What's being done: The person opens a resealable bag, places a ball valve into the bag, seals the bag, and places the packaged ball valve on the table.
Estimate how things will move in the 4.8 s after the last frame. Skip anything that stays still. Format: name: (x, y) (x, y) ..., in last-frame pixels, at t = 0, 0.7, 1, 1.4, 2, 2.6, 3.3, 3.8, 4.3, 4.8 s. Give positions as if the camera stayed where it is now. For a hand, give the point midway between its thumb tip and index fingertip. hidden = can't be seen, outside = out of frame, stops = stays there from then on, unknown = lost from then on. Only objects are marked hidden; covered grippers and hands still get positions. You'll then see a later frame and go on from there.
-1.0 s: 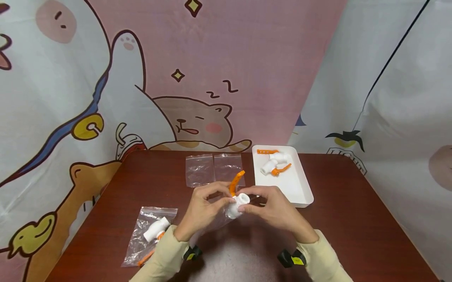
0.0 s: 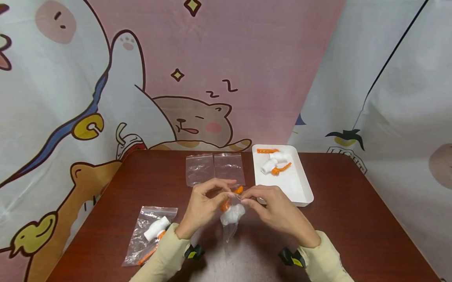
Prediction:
white ball valve with orange handle: (232, 211) (243, 228) (243, 228) (242, 213) (241, 208) (241, 207) (241, 207) (238, 206) (233, 209) (232, 214)
clear resealable bag: (230, 218) (245, 227) (248, 221) (247, 208) (246, 203) (244, 202) (243, 202) (242, 201) (236, 204) (234, 207)
left hand: (237, 195) (240, 209) (234, 207) (234, 200) (236, 191) (231, 188) (231, 191) (233, 191) (237, 194) (239, 194)
right hand: (245, 203) (251, 212) (261, 210) (268, 201) (269, 194) (263, 193) (263, 193) (264, 193) (247, 192) (242, 196)

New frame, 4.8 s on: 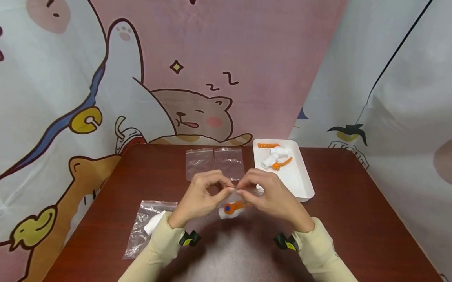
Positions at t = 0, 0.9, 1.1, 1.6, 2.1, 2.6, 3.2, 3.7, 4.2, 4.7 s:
left hand: (239, 191) (240, 192) (238, 192) (240, 193) (240, 192) (239, 190) (237, 186) (232, 185) stops
right hand: (242, 192) (243, 193) (244, 194) (244, 194) (246, 194) (250, 191) (255, 192) (259, 192) (264, 192) (267, 193)

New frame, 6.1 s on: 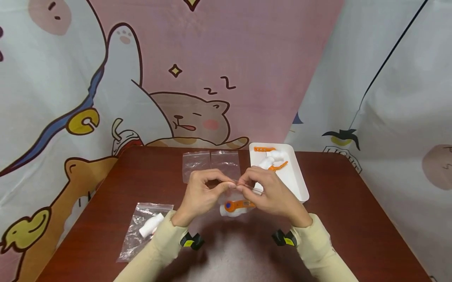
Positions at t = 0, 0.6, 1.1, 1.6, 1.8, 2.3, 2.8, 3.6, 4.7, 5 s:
white ball valve with orange handle: (234, 208) (230, 203) (228, 202) (232, 202) (237, 203) (240, 205) (226, 209) (198, 216) (189, 239) (188, 238)
clear resealable bag: (234, 201) (229, 196) (227, 194) (230, 193) (232, 194) (234, 196) (223, 198) (195, 206) (186, 231) (186, 232)
left hand: (240, 185) (230, 180) (225, 178) (223, 177) (221, 177) (231, 191) (223, 187) (196, 196) (189, 220) (182, 211)
right hand: (245, 190) (252, 190) (260, 192) (262, 188) (260, 186) (260, 181) (257, 182) (279, 198) (284, 200) (283, 200)

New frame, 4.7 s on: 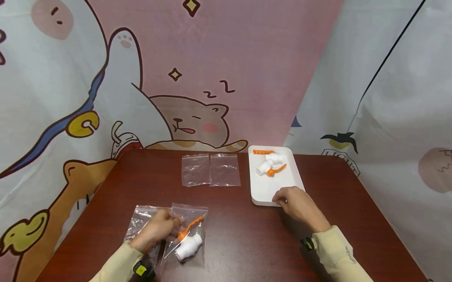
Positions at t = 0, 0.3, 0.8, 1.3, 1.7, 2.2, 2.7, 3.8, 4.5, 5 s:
clear resealable bag: (196, 170) (196, 170) (196, 170) (196, 170) (196, 170) (193, 171) (192, 177) stops
left hand: (188, 223) (181, 214) (183, 209) (193, 178) (205, 167) (209, 172) (205, 182) (190, 162) stops

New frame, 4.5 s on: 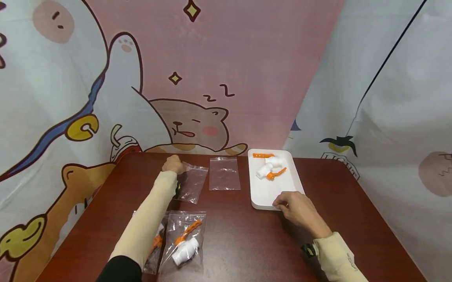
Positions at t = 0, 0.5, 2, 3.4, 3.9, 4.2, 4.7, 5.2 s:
clear resealable bag: (191, 183) (190, 180) (197, 175) (237, 212) (238, 215) (240, 204) (238, 198) (237, 195)
left hand: (186, 166) (187, 164) (194, 157) (241, 191) (239, 188) (235, 183) (244, 189) (240, 190)
right hand: (283, 207) (282, 207) (282, 207) (254, 192) (252, 199) (251, 196) (240, 197) (241, 194)

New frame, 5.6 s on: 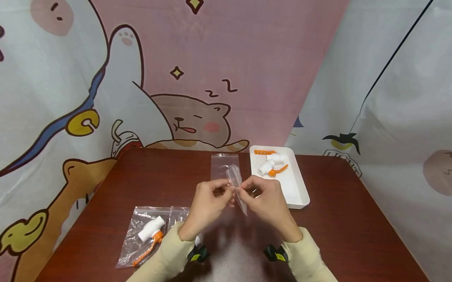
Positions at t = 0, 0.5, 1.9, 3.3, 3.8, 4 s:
clear resealable bag: (237, 191) (236, 190) (238, 192) (225, 191) stops
left hand: (241, 189) (239, 196) (237, 185) (225, 174) stops
right hand: (244, 192) (244, 198) (265, 187) (271, 170) stops

